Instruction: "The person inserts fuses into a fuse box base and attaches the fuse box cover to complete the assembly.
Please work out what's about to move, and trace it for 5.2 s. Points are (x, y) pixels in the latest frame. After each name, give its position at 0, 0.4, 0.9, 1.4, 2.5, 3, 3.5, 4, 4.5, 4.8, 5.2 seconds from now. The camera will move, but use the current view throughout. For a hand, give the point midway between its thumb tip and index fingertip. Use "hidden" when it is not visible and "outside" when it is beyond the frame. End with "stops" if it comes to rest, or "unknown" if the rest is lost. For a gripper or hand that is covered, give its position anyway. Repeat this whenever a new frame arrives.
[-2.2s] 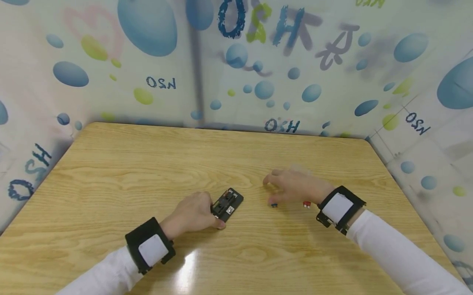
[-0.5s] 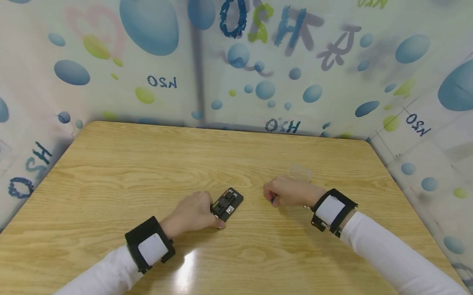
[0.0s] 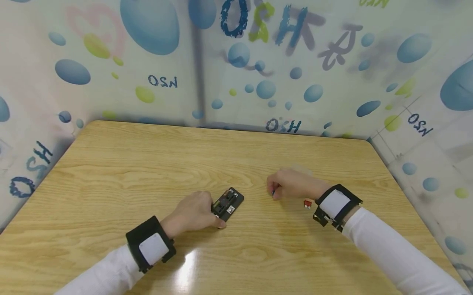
blue blade fuse: (273, 193) (270, 187) (265, 178) (256, 170) (230, 188) (224, 194) (220, 204) stops
right hand: (268, 196) (265, 190) (259, 179) (250, 169) (226, 188) (221, 195) (218, 205) (219, 207) stops

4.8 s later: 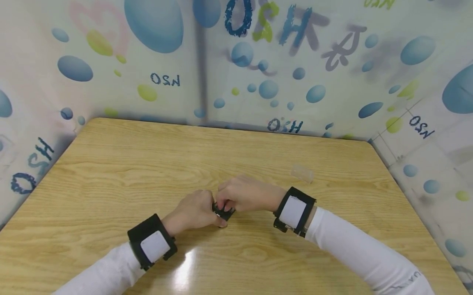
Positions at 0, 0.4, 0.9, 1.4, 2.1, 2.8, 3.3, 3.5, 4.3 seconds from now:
right hand: (222, 207) (221, 207) (225, 207) (219, 208) (219, 209) (218, 213) (220, 211) (221, 211) (232, 198)

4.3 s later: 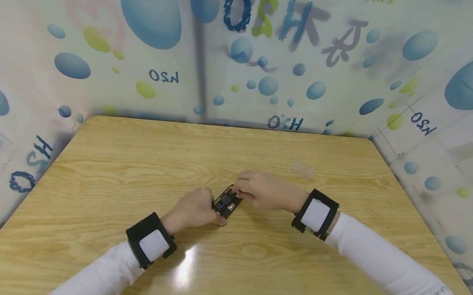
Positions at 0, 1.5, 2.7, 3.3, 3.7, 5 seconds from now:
red blade fuse: (309, 202) (309, 202) hidden (307, 198) (304, 192) (284, 167)
right hand: (232, 196) (293, 194) (302, 203) (302, 198) (300, 194) (279, 167)

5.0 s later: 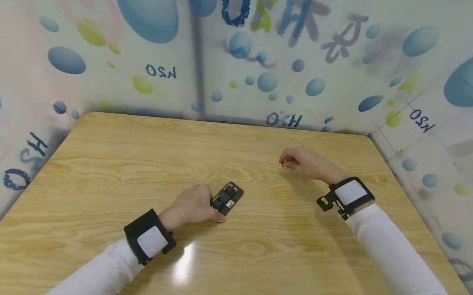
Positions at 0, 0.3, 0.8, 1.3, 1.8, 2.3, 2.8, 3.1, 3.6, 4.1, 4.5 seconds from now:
red blade fuse: (283, 164) (271, 164) (254, 166) (238, 176) (229, 190) (231, 191) (229, 192) (229, 192) (231, 192) hidden hidden
right hand: (278, 164) (267, 163) (249, 167) (232, 177) (225, 192) (228, 193) (227, 194) (226, 194) (226, 193) (231, 193) (233, 193)

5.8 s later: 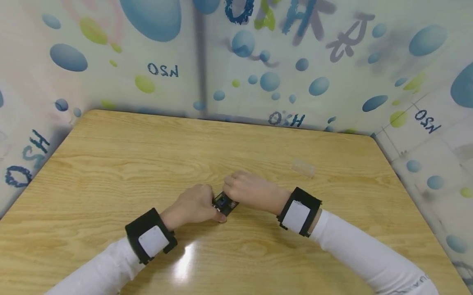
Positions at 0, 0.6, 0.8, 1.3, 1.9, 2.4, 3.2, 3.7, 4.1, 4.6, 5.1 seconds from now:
right hand: (228, 194) (228, 194) (228, 194) (231, 195) (232, 195) (230, 195) (240, 175) (253, 166) (267, 156) (284, 157) (289, 166)

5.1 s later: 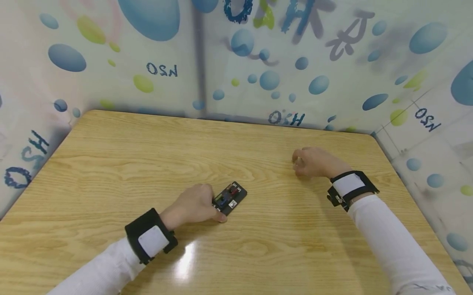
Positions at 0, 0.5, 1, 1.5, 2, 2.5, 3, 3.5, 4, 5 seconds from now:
clear plastic fuse box cover: (299, 166) (300, 165) (301, 163) (300, 164) (301, 162) (302, 157) (297, 147) (286, 139) (269, 142) (239, 161)
right hand: (289, 166) (291, 164) (293, 164) (293, 164) (292, 162) (295, 155) (290, 146) (277, 140) (261, 143) (234, 161)

